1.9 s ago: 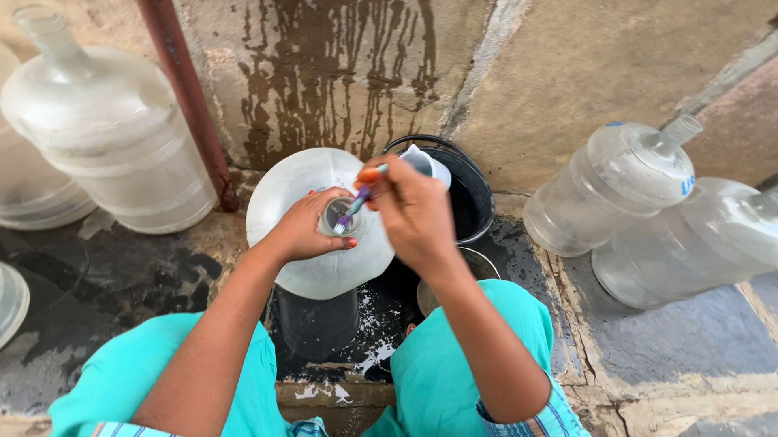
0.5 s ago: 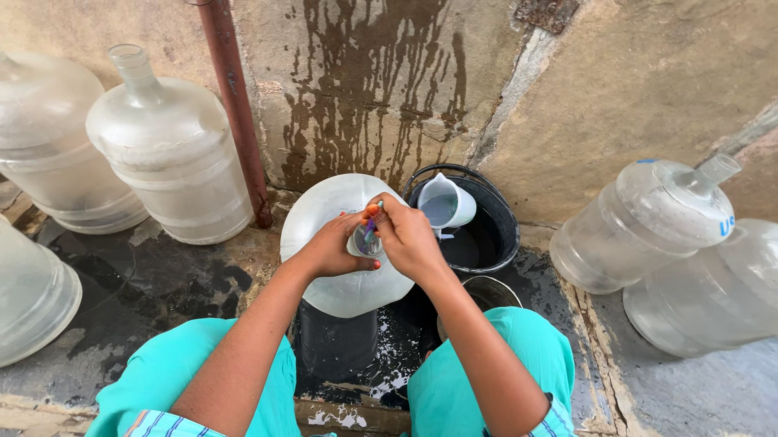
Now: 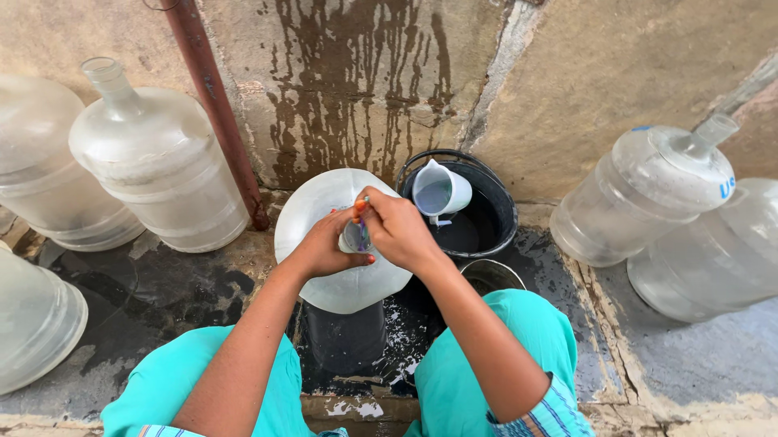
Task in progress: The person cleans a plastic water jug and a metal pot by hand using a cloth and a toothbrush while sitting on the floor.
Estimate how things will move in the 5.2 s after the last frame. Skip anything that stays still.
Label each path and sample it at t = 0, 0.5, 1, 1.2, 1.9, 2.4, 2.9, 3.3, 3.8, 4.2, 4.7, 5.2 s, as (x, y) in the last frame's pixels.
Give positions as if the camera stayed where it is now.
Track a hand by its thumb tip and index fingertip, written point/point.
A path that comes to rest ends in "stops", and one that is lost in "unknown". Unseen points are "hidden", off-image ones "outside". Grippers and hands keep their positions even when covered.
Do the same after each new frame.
left hand: (372, 262)/(370, 212) (370, 250)/(355, 202) (351, 261)/(365, 214) (351, 264)/(367, 210) (351, 264)/(365, 221) (353, 258)/(359, 211) (348, 263)/(362, 212) (351, 264)/(362, 215) (350, 265)/(366, 212) (373, 256)/(364, 210) (350, 271)/(365, 223) (348, 269)/(366, 223)
right hand: (362, 205)/(361, 207) (365, 209)/(366, 212) (375, 204)/(374, 207) (360, 205)/(361, 212) (379, 205)/(382, 214) (376, 195)/(376, 204) (373, 197)/(375, 204) (364, 215)/(364, 215) (361, 216)/(363, 212) (378, 207)/(378, 207) (376, 207)/(373, 209) (386, 197)/(384, 201)

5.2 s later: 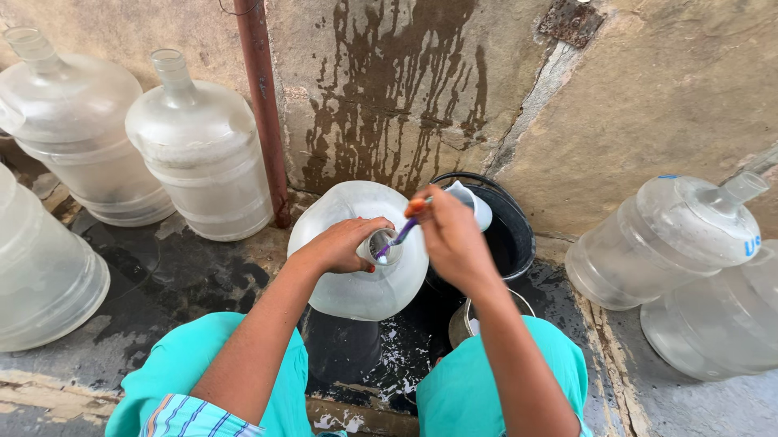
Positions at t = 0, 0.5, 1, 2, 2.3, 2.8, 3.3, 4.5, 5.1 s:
purple toothbrush: (404, 231) (410, 229) (407, 226) (397, 223) (389, 219) (393, 187) (394, 179) (384, 186) (384, 170)
large translucent plastic water jug: (359, 251) (361, 249) (359, 249) (362, 243) (360, 240) (364, 232) (363, 224) (366, 221) (369, 210)
left hand: (370, 274)/(391, 231) (372, 272)/(391, 233) (374, 273)/(392, 230) (389, 255)/(394, 208) (385, 253)/(398, 205) (381, 242)/(396, 199) (386, 232)/(395, 189) (385, 227)/(389, 173) (391, 217)/(391, 169)
right hand: (418, 207)/(415, 211) (425, 207)/(422, 212) (426, 204)/(423, 210) (413, 206)/(412, 203) (398, 202)/(399, 200) (401, 160)/(396, 162) (403, 160)/(398, 157) (380, 160)/(386, 166) (383, 144)/(385, 151)

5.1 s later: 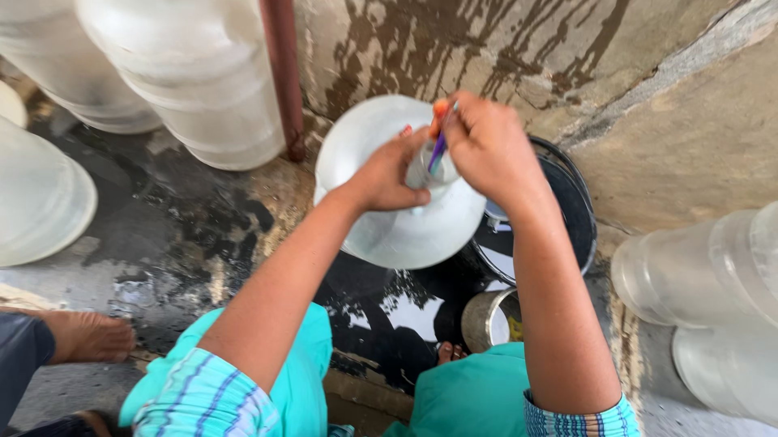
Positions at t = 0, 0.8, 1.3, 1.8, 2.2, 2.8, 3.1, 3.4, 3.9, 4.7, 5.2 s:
purple toothbrush: (439, 144) (451, 83) (430, 92) (427, 95) (444, 89) (413, 186) (390, 231) (386, 208) (443, 254) (428, 260) (398, 273)
large translucent plastic water jug: (400, 182) (389, 153) (388, 155) (390, 156) (395, 162) (379, 214) (361, 232) (366, 218) (389, 233) (381, 242) (382, 245)
left hand: (426, 195)/(439, 131) (407, 148)/(419, 112) (407, 153)/(417, 111) (406, 154)/(418, 114) (409, 163)/(425, 118) (376, 233)/(396, 184) (345, 251)/(361, 208) (355, 234)/(375, 193) (394, 252)/(443, 204) (379, 264)/(411, 204) (381, 272)/(392, 238)
right hand: (446, 105)/(445, 115) (474, 50)/(460, 63) (450, 53)/(442, 67) (443, 55)/(432, 74) (465, 63)/(452, 62) (409, 156)/(400, 158) (389, 210)/(377, 200) (390, 184)/(387, 179) (452, 246)/(454, 238) (442, 235)/(440, 232) (416, 266)/(404, 252)

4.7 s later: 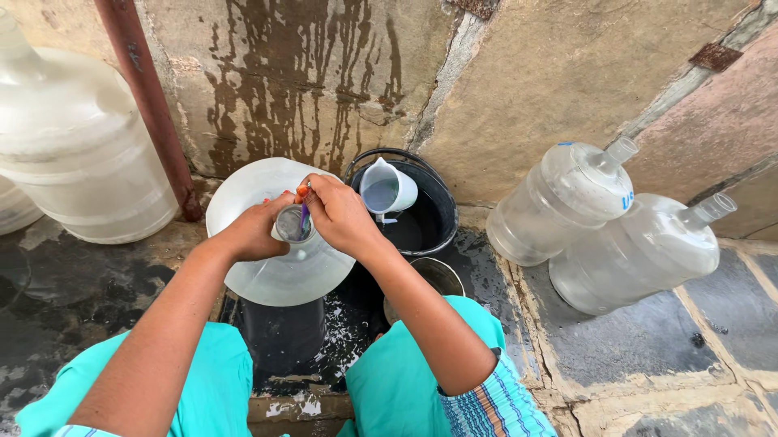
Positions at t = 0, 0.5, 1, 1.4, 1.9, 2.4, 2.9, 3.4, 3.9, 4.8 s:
purple toothbrush: (304, 211) (285, 226) (300, 205) (303, 198) (302, 209) (297, 224) stops
large translucent plastic water jug: (282, 232) (286, 238) (282, 231) (282, 226) (267, 239) (278, 244) stops
left hand: (285, 249)/(299, 198) (290, 258)/(293, 232) (294, 248)/(301, 192) (311, 238)/(296, 195) (289, 257)/(299, 202) (291, 266)/(295, 225) (286, 264)/(290, 224) (290, 266)/(295, 225) (293, 266)/(298, 220) (293, 265)/(301, 208)
right hand: (307, 190)/(307, 191) (297, 217)/(285, 211) (305, 180)/(302, 190) (312, 175)/(304, 188) (303, 187)/(302, 203) (297, 213)/(290, 207) (294, 214)/(291, 213) (298, 214)/(295, 212) (299, 213)/(299, 210) (292, 204)/(296, 211)

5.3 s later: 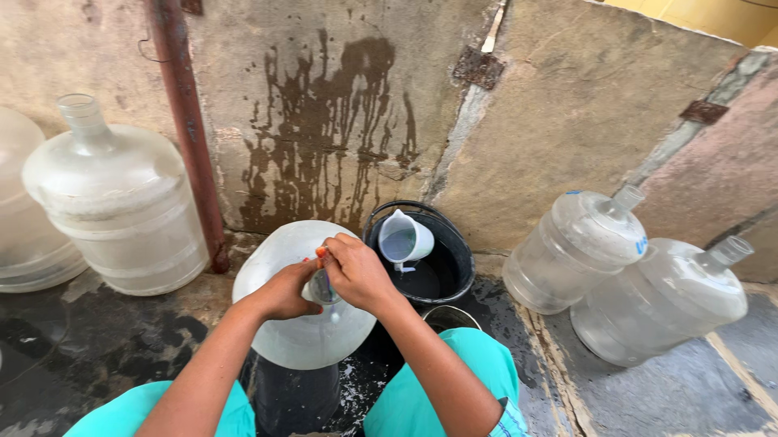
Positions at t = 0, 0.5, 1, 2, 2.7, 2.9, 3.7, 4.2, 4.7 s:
left hand: (320, 313)/(327, 260) (320, 312)/(328, 263) (321, 310)/(337, 262) (323, 309)/(332, 269) (323, 308)/(332, 262) (323, 309)/(333, 253) (338, 297)/(323, 243) (328, 302)/(333, 250) (324, 305)/(333, 247)
right hand: (324, 253)/(327, 259) (326, 254)/(329, 259) (342, 230)/(343, 238) (324, 263)/(324, 259) (327, 258)/(330, 261) (333, 253)/(338, 254) (332, 256)/(332, 246) (336, 253)/(338, 249) (332, 253)/(337, 253)

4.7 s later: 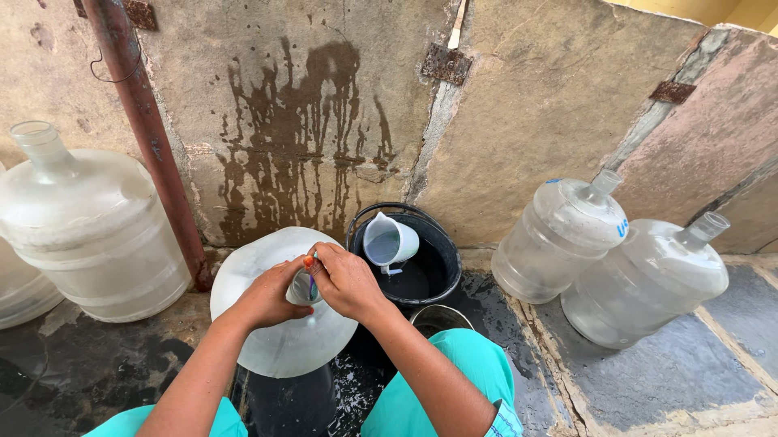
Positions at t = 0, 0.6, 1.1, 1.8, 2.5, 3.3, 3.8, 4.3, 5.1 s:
left hand: (309, 314)/(315, 255) (310, 312)/(318, 261) (310, 309)/(316, 261) (323, 297)/(305, 255) (306, 314)/(306, 259) stops

